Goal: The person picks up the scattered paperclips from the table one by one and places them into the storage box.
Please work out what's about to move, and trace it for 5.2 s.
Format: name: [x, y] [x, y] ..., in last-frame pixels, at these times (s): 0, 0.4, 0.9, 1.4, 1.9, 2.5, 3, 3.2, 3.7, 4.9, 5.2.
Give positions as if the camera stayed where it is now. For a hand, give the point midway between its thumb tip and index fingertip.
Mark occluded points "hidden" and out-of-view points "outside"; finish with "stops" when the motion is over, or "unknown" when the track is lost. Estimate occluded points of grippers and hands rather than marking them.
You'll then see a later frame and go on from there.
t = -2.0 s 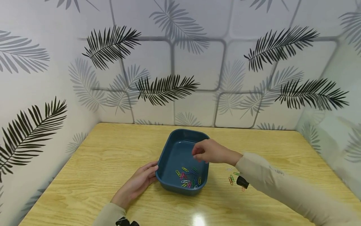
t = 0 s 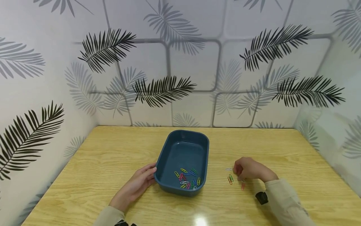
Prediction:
green paperclip: [236, 173] [235, 173] [234, 168] [233, 167] [233, 164] [223, 166] [212, 155] [207, 154] [201, 151] [193, 168] [193, 168]
right hand: [234, 172] [232, 169] [230, 164] [229, 162] [230, 159] [221, 159] [211, 152] [207, 150] [200, 148] [198, 152] [208, 153]

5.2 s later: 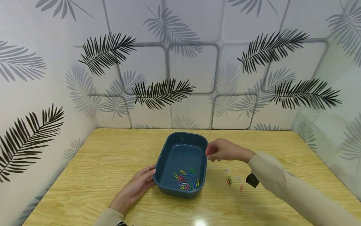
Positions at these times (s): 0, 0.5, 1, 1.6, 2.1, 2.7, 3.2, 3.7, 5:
pink paperclip: [241, 188] [241, 188] [241, 188] [242, 185] [242, 184] [239, 179] [238, 177] [233, 169] [207, 159]
right hand: [207, 155] [230, 167] [234, 173] [235, 178] [237, 176] [235, 172] [234, 171] [229, 166] [207, 158]

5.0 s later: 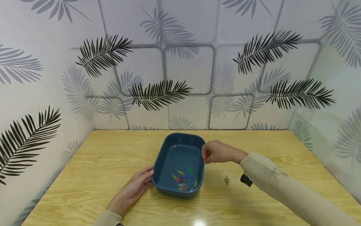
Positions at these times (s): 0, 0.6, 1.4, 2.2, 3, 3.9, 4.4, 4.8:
pink paperclip: [205, 159] [197, 162] [191, 160] [188, 180] stops
white paperclip: [235, 178] [235, 178] [235, 178] [235, 178] [235, 178] [235, 175] [234, 172] [231, 167]
right hand: [204, 158] [196, 159] [192, 157] [209, 152] [229, 164] [230, 169] [231, 166] [229, 163]

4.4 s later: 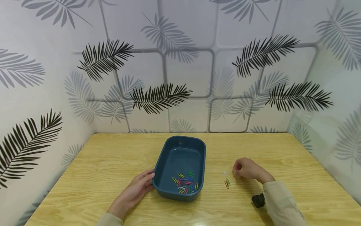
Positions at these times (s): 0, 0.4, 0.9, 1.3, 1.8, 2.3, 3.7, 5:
white paperclip: [234, 174] [231, 169] [224, 169] [218, 170] [212, 170] [206, 164] [177, 188] hidden
right hand: [232, 168] [229, 165] [222, 165] [216, 166] [211, 166] [205, 160] [182, 161] [215, 156]

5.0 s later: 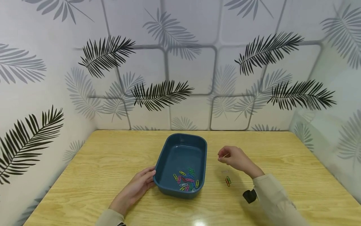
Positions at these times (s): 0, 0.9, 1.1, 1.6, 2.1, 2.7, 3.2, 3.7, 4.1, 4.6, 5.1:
white paperclip: [226, 171] [225, 171] [225, 171] [227, 171] [229, 172] [228, 170] [225, 167] [208, 158] [203, 156] [196, 158] [188, 170]
right hand: [216, 154] [222, 166] [222, 166] [225, 166] [227, 168] [226, 166] [222, 163] [207, 155] [200, 152] [195, 154] [193, 154]

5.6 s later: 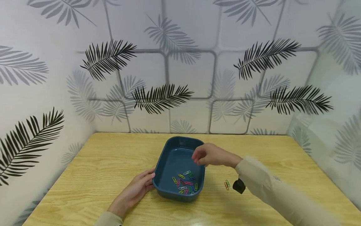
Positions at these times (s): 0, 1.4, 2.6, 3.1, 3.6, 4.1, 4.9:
red paperclip: [227, 186] [227, 186] [226, 180] [227, 176] [228, 174] [229, 173] [202, 155]
right hand: [195, 158] [221, 170] [223, 175] [223, 172] [224, 171] [226, 172] [202, 153]

